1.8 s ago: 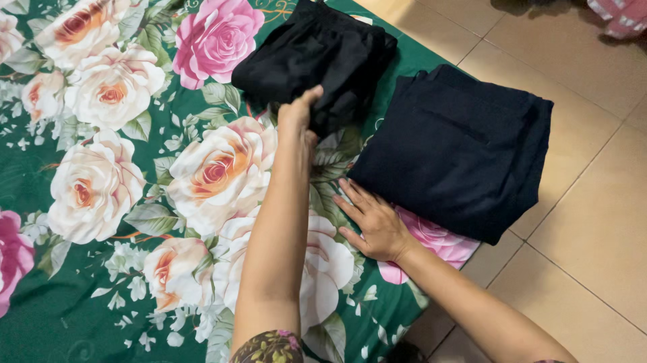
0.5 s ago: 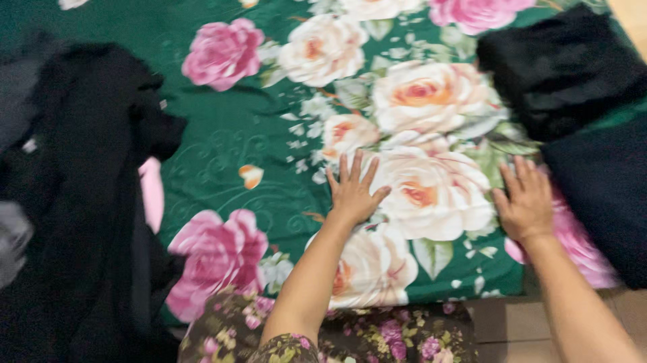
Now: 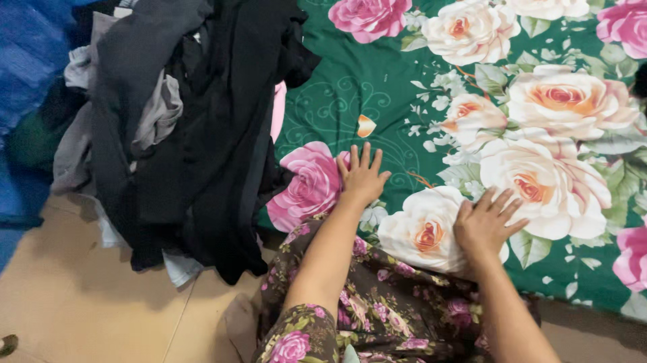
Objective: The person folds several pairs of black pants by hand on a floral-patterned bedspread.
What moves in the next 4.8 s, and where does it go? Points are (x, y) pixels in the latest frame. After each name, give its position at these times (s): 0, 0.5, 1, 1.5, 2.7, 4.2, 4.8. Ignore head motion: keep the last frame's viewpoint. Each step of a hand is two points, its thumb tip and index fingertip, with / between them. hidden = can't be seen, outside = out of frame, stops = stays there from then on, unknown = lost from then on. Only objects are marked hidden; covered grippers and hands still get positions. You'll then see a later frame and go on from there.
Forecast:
black pants: (241, 111) (241, 111) (287, 123) (353, 145) (344, 176) (422, 211) (444, 210)
left hand: (388, 174)/(378, 149) (321, 115)/(315, 101) (360, 145)/(361, 140) (420, 183)/(397, 145) (356, 163)/(335, 137) (370, 153)/(342, 136) (350, 82)/(332, 84)
right hand: (472, 203)/(499, 187) (457, 206)/(482, 188) (460, 200)/(487, 182) (460, 201)/(461, 182) (406, 225)/(402, 192) (537, 236)/(533, 224) (629, 196)/(623, 186)

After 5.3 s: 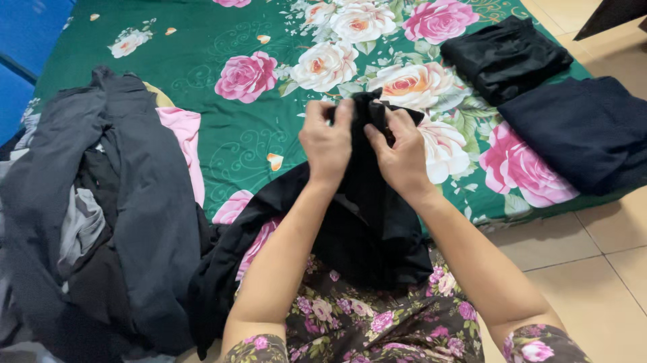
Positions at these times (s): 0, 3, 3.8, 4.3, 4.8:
black pants: (359, 202) (309, 40) (348, 168) (337, 175) (339, 177)
left hand: (349, 100)/(337, 109) (187, 84)/(190, 75) (287, 208)/(297, 187) (284, 213)/(294, 192) (287, 214)/(295, 189)
right hand: (368, 127)/(375, 109) (504, 23)/(497, 8) (458, 161)/(463, 152) stops

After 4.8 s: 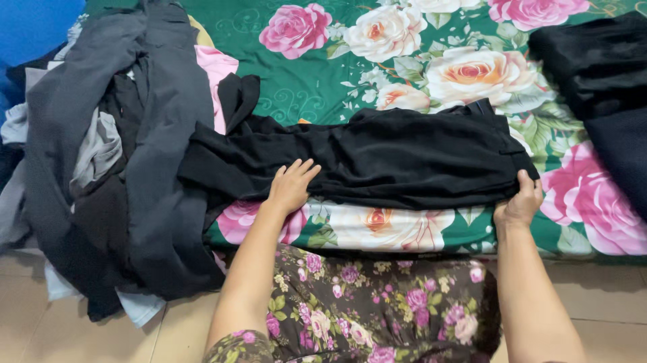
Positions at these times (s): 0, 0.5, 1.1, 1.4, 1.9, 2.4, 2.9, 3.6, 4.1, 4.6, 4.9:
black pants: (369, 161) (361, 159) (380, 171) (380, 172) (401, 171) (401, 177) (395, 171) (388, 173) (385, 193) (391, 182) (395, 178)
left hand: (304, 190)/(317, 165) (299, 182)/(312, 160) (263, 187)/(266, 178) (200, 179)/(202, 175) (227, 61)/(213, 44) (220, 137)/(217, 140) (182, 111)/(181, 110) (182, 128)/(170, 127) (329, 98)/(323, 100) (253, 125)/(258, 121) (202, 132)/(211, 122)
right hand: (522, 170)/(525, 159) (510, 167)/(519, 161) (563, 192)/(570, 186) (557, 192)/(573, 186) (549, 191)/(565, 185) (548, 189)/(546, 184) (548, 180)/(538, 171) (565, 190)/(552, 179) (552, 204)/(567, 202) (553, 208)/(569, 202) (562, 204)/(573, 199)

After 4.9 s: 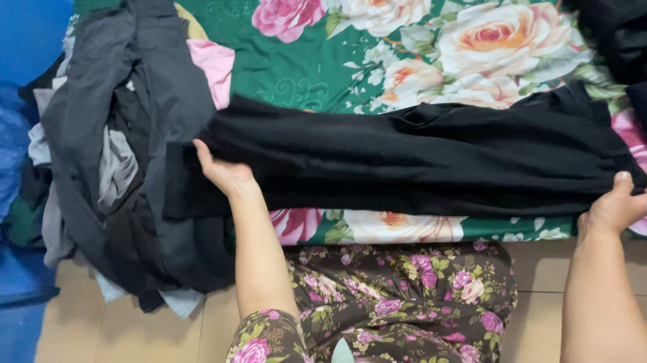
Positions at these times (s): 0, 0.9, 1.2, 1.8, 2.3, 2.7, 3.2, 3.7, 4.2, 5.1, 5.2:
black pants: (414, 161) (360, 150) (352, 146) (351, 154) (358, 166) (355, 157) (363, 156) (363, 156) (357, 156) (464, 172) (466, 161)
left hand: (204, 142)/(212, 129) (176, 184)/(158, 177) (180, 183)/(176, 182) (170, 185)/(163, 184) (100, 109)/(97, 123) (132, 159)/(129, 156) (193, 180)/(175, 167) (210, 191)/(196, 176) (211, 196)/(210, 198) (362, 157)/(358, 156) (468, 179)/(465, 166)
right hand: (618, 173)/(634, 166) (504, 185)/(508, 170) (516, 170)/(514, 164) (523, 165)/(519, 161) (556, 143)/(551, 139) (523, 191)/(518, 181) (461, 116)/(453, 108) (430, 84)/(427, 77) (429, 142)/(438, 114) (631, 174)/(643, 178) (635, 175)/(636, 176)

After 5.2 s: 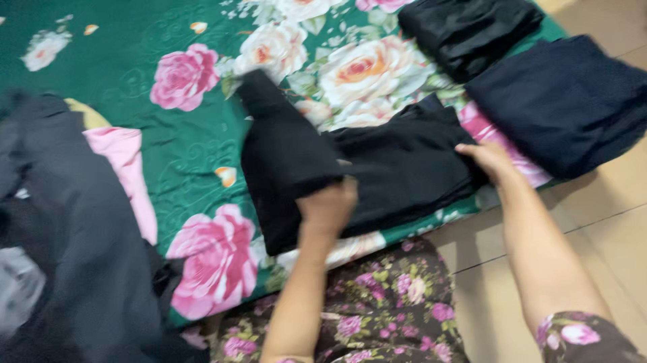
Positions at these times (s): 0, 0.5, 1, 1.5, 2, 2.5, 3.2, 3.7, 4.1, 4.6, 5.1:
black pants: (359, 171) (365, 178) (368, 178) (304, 197) (315, 188) (240, 208) (243, 209) (240, 219) (244, 223) (387, 145) (526, 114)
left hand: (341, 179)/(336, 170) (424, 195)/(412, 173) (279, 199)/(270, 197) (198, 218)/(180, 213) (316, 231)/(288, 198) (245, 234)/(238, 226) (230, 256)/(254, 247) (226, 247)/(206, 234) (193, 236)/(186, 208) (335, 132)/(336, 109) (478, 77)/(469, 58)
right hand: (458, 149)/(463, 150) (452, 142)/(455, 143) (440, 152)/(436, 133) (379, 178)/(378, 167) (371, 177)/(374, 167) (243, 207)/(250, 182) (267, 229)/(279, 221) (296, 225)/(285, 235) (331, 186)/(288, 201) (468, 146)/(480, 118) (567, 126)/(585, 116)

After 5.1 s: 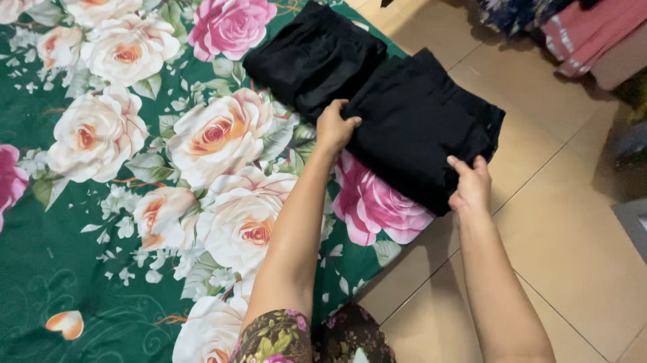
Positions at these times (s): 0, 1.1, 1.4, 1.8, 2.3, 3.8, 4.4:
dark gray pants: outside outside outside outside outside (52, 351) outside
left hand: (357, 119)/(343, 99) (140, 333)/(101, 330) (134, 328)/(99, 322) outside/(105, 344) (133, 358)/(126, 329) (228, 291)/(237, 278) outside
right hand: (452, 158)/(466, 142) (208, 283)/(212, 244) (204, 278)/(205, 239) (206, 274)/(205, 239) (119, 257)/(134, 228) (116, 183)/(127, 177) (88, 268)/(116, 235)

